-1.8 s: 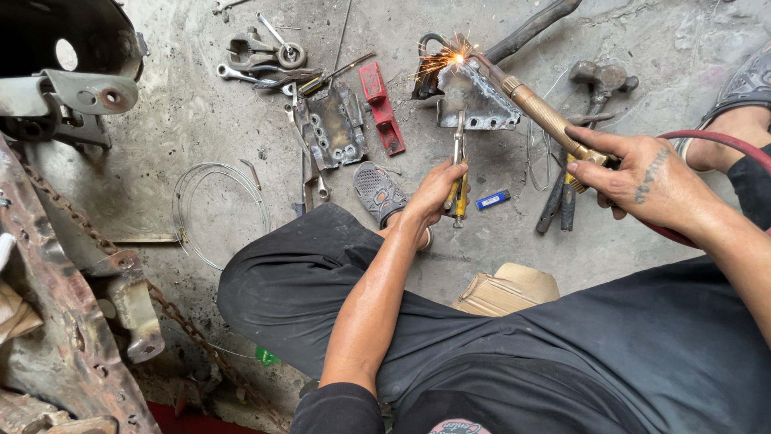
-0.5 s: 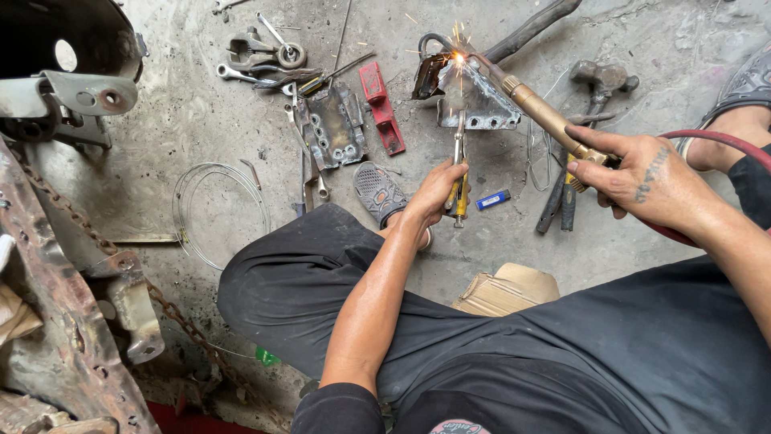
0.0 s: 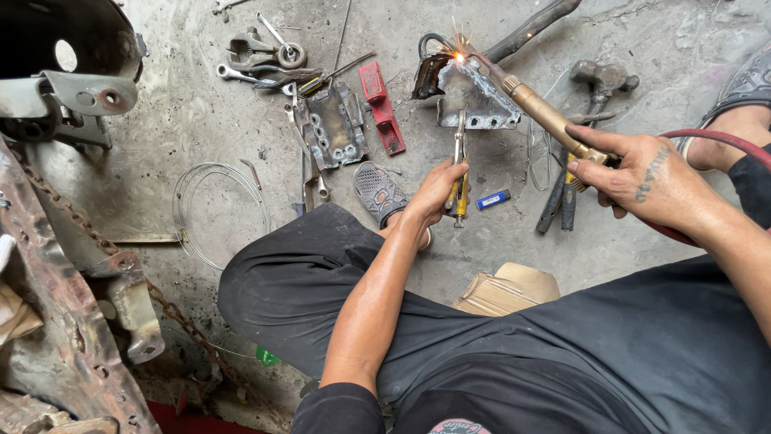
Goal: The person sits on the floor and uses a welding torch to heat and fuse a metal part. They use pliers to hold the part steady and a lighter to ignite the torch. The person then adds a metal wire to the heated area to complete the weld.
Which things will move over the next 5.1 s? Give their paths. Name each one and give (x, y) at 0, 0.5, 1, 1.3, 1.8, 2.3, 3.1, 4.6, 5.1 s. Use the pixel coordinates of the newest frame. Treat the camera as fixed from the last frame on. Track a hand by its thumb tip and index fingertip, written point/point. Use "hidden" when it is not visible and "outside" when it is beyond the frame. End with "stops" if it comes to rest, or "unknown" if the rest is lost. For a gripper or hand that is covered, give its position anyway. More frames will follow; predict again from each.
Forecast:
brass welding torch: (545, 116) (546, 116) (546, 115) (545, 116) (545, 115) (544, 115) (544, 114) (590, 108) (630, 136)
right hand: (568, 165)/(571, 130) (568, 165)/(572, 129) (570, 164)/(573, 129) (569, 165)/(572, 130) (567, 164)/(571, 128) (566, 165)/(570, 128) (570, 167)/(571, 128) (617, 187)/(618, 131) (669, 217)/(669, 162)

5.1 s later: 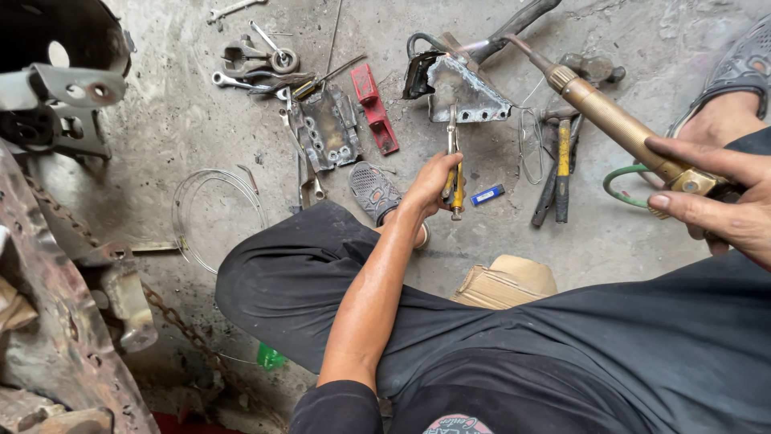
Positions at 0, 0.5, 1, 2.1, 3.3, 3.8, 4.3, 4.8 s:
brass welding torch: (617, 124) (648, 127) (637, 137) (620, 162) (615, 161) stops
right hand: (659, 202)/(657, 149) (689, 207)/(697, 153) (671, 214)/(670, 163) (659, 214)/(652, 176) stops

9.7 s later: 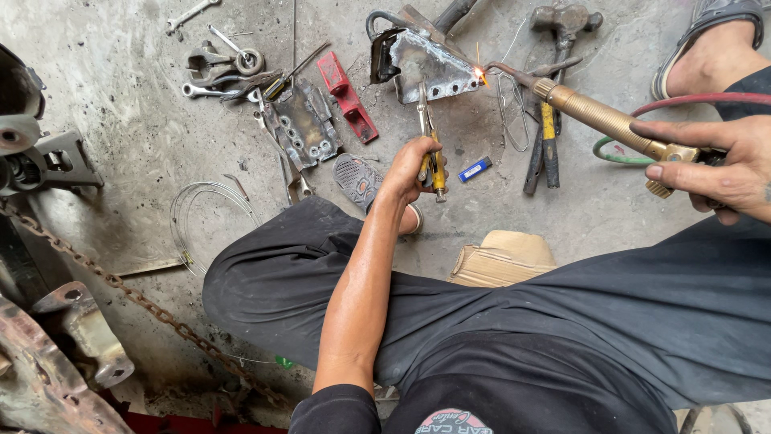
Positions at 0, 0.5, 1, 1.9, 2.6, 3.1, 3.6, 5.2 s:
brass welding torch: (598, 116) (597, 116) (636, 47) (578, 53) (586, 54) (602, 17) outside outside
yellow-handled locking pliers: (430, 146) (430, 146) (429, 147) (422, 157) (420, 157) (427, 186) (423, 160) (429, 155)
left hand: (437, 145)/(438, 144) (437, 145)/(437, 145) (433, 149)/(434, 148) (422, 170)/(428, 162) (422, 172)/(428, 160) (428, 208)/(425, 179) (442, 185)/(415, 152) outside
right hand: (652, 174)/(641, 130) (651, 173)/(640, 130) (705, 118)/(698, 65) (640, 157)/(635, 82) (633, 147)/(630, 82) (648, 119)/(650, 42) (673, 73)/(673, 1) (721, 19)/outside

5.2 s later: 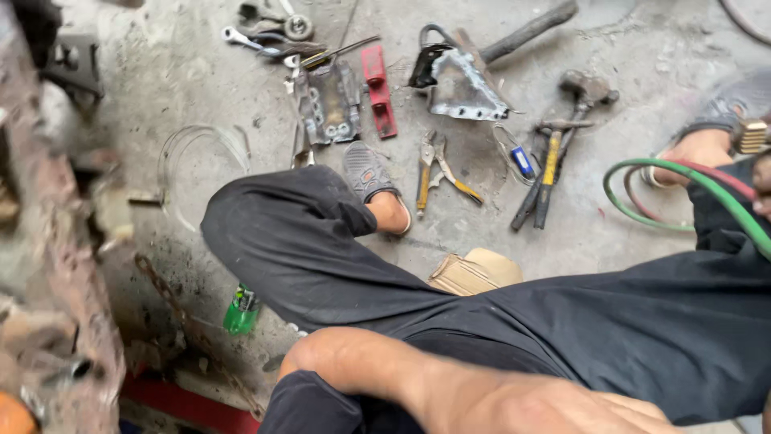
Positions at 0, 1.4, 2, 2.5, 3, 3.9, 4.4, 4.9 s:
brass welding torch: (753, 136) (741, 141) (648, 124) (574, 218) (558, 210) (564, 182) stops
small folded bundle of filler wire: (510, 154) (473, 175) (344, 9) (414, 61) (424, 78) stops
left hand: outside (435, 190)/(435, 174) (335, 62)/(333, 35) (387, 86)/(391, 91) (395, 95)/(389, 118) (395, 88)/(386, 114) stops
right hand: (716, 121)/(715, 106) (677, 172)/(703, 110) (663, 200)/(680, 134) (598, 301)/(602, 247) (582, 292)/(586, 239) (585, 243)/(589, 207) stops

